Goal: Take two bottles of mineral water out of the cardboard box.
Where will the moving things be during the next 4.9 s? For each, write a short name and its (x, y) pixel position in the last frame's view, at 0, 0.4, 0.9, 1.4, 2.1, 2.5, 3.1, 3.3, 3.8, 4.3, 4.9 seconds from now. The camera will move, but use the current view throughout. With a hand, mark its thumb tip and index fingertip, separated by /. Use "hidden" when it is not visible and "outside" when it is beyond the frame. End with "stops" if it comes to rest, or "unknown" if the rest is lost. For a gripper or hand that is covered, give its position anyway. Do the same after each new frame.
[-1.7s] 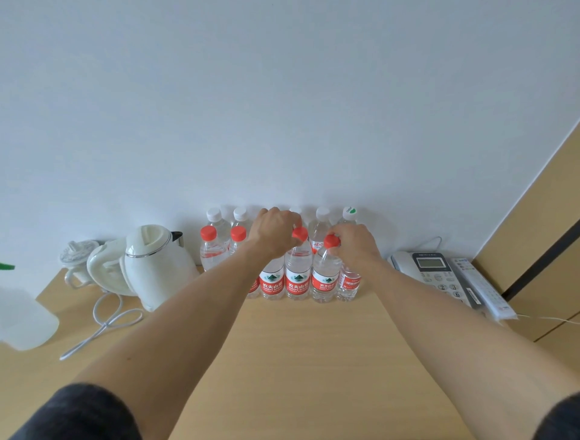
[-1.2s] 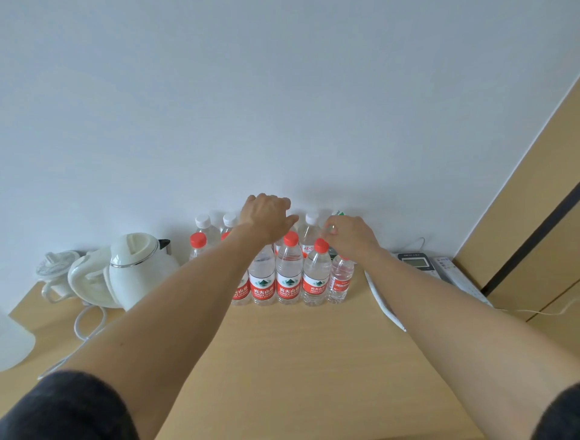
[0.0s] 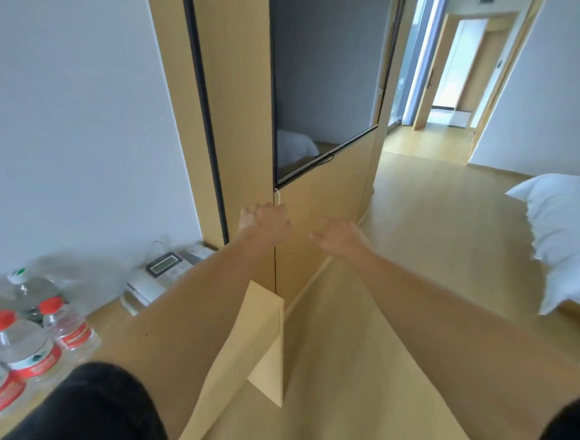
left hand: (287, 221)/(280, 214) (414, 233)/(404, 223) (478, 217)/(471, 212) (474, 181)/(469, 180) (493, 152)/(488, 153) (498, 146)/(493, 148) (490, 134)/(490, 135) (490, 132)/(490, 133) (494, 124)/(495, 123) (504, 123)/(506, 122) (505, 113)/(504, 113)
right hand: (311, 230)/(322, 220) (449, 253)/(460, 246) (515, 242)/(531, 236) (504, 198)/(518, 194) (523, 168)/(530, 164) (521, 155)/(528, 155) (515, 141)/(521, 139) (513, 139)/(519, 137) (515, 133)/(518, 132) (520, 130)/(524, 130) (519, 119)/(523, 121)

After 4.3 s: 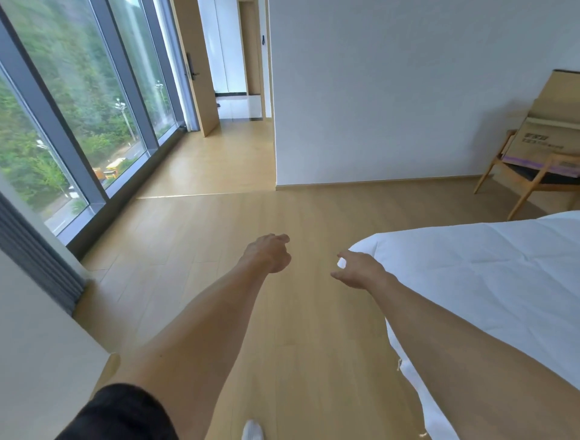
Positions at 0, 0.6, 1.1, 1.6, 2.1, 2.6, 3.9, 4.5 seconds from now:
left hand: (282, 252)/(286, 236) (279, 168)/(279, 163) (294, 148)/(296, 144) (328, 129)/(330, 127) (367, 122)/(373, 121) (403, 118)/(408, 118) (525, 118)/(528, 119) (553, 113)/(553, 115)
right hand: (333, 269)/(339, 253) (312, 181)/(320, 177) (317, 156)/(326, 154) (343, 135)/(351, 135) (384, 131)/(394, 133) (414, 124)/(425, 127) (534, 122)/(548, 125) (563, 116)/(574, 119)

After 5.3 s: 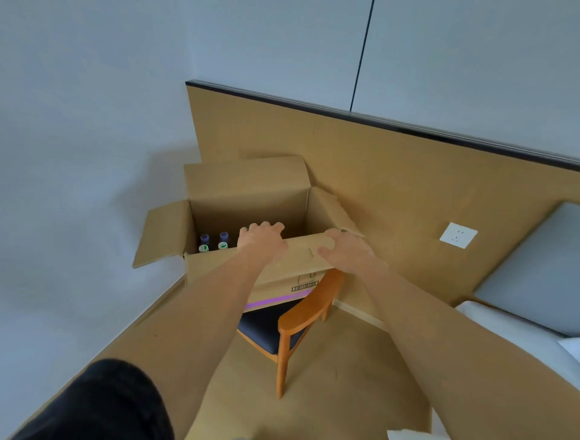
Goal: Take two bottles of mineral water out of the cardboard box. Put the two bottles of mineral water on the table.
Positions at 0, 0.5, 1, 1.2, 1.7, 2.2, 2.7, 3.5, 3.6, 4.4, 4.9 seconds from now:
Ganten water bottle with purple cap: hidden (254, 253) (254, 253) (254, 253) (254, 253) (253, 253) (254, 252) (256, 221) (256, 214) (237, 192) (216, 201)
Ganten water bottle with purple cap: hidden (269, 243) (269, 243) (269, 243) (269, 243) (269, 244) (272, 250) (278, 216) (279, 209) (262, 186) (243, 188)
left hand: (280, 241)/(279, 227) (269, 200)/(264, 200) (257, 213)/(251, 208) (254, 221)/(248, 215) (254, 243)/(244, 235) (256, 248)/(249, 244) (261, 247)/(249, 244) (262, 201)/(258, 207) (260, 190)/(257, 197) (241, 166)/(240, 175) (224, 172)/(217, 183)
right hand: (319, 247)/(326, 232) (299, 202)/(305, 193) (281, 213)/(285, 206) (277, 221)/(280, 214) (273, 240)/(276, 230) (271, 246)/(273, 236) (271, 251)/(273, 241) (274, 201)/(271, 207) (275, 191)/(269, 200) (256, 164)/(249, 175) (236, 169)/(228, 182)

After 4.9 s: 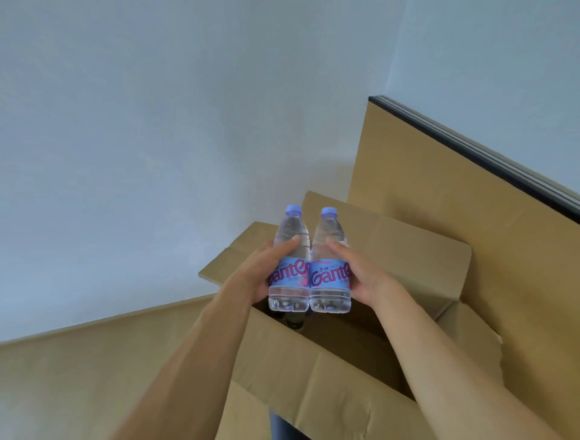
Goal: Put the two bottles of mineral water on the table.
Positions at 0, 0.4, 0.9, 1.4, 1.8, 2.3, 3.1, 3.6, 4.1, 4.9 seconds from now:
Ganten water bottle with purple cap: (290, 262) (207, 283) outside outside hidden hidden hidden hidden hidden hidden
Ganten water bottle with purple cap: (330, 264) (251, 271) outside outside outside outside hidden hidden hidden hidden
left hand: (302, 241)/(298, 245) (208, 263)/(212, 267) outside outside unknown
right hand: (321, 244)/(315, 248) (235, 254)/(231, 260) outside outside unknown

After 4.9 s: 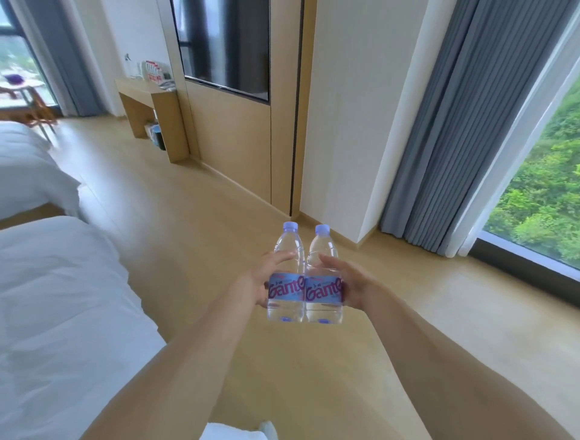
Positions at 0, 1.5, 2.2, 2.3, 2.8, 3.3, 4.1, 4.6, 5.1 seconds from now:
Ganten water bottle with purple cap: (287, 275) (200, 149) (153, 130) (150, 126) (137, 116) (134, 103) (110, 94) (96, 88) (86, 80)
Ganten water bottle with purple cap: (324, 277) (217, 150) (171, 131) (167, 129) (152, 116) (147, 104) (122, 92) (108, 89) (97, 81)
left hand: (302, 257)/(292, 265) (203, 133)/(199, 144) (156, 117)/(154, 127) (152, 113)/(150, 125) (139, 105)/(135, 112) (135, 94)/(132, 100) (111, 85)/(109, 92) (97, 78)/(96, 87) (87, 71)/(85, 78)
right hand: (315, 257)/(309, 269) (210, 140)/(207, 151) (163, 122)/(163, 132) (160, 119)/(160, 129) (145, 107)/(145, 117) (140, 95)/(142, 105) (116, 85)/(118, 93) (103, 82)/(104, 90) (91, 74)/(91, 81)

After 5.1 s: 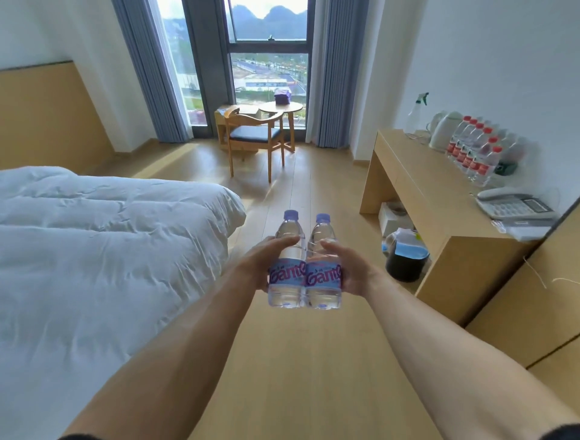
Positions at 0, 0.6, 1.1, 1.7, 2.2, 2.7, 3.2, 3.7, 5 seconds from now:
Ganten water bottle with purple cap: (288, 262) (305, 193) (312, 159) (335, 134) (351, 123) (374, 113) (411, 119) (429, 125) (438, 136)
Ganten water bottle with purple cap: (323, 265) (330, 197) (332, 166) (351, 139) (364, 127) (384, 116) (418, 126) (436, 131) (442, 139)
left hand: (304, 239)/(291, 244) (317, 176)/(311, 183) (321, 145)/(317, 152) (343, 123)/(339, 130) (359, 112)/(356, 120) (381, 103)/(380, 111) (419, 109)/(420, 116) (435, 120)/(438, 124) (435, 136)/(446, 133)
right hand: (314, 245)/(308, 253) (324, 183)/(321, 191) (329, 154)/(327, 161) (350, 129)/(346, 136) (363, 117)/(360, 125) (384, 106)/(385, 114) (420, 118)/(423, 123) (436, 121)/(443, 129) (439, 137)/(453, 138)

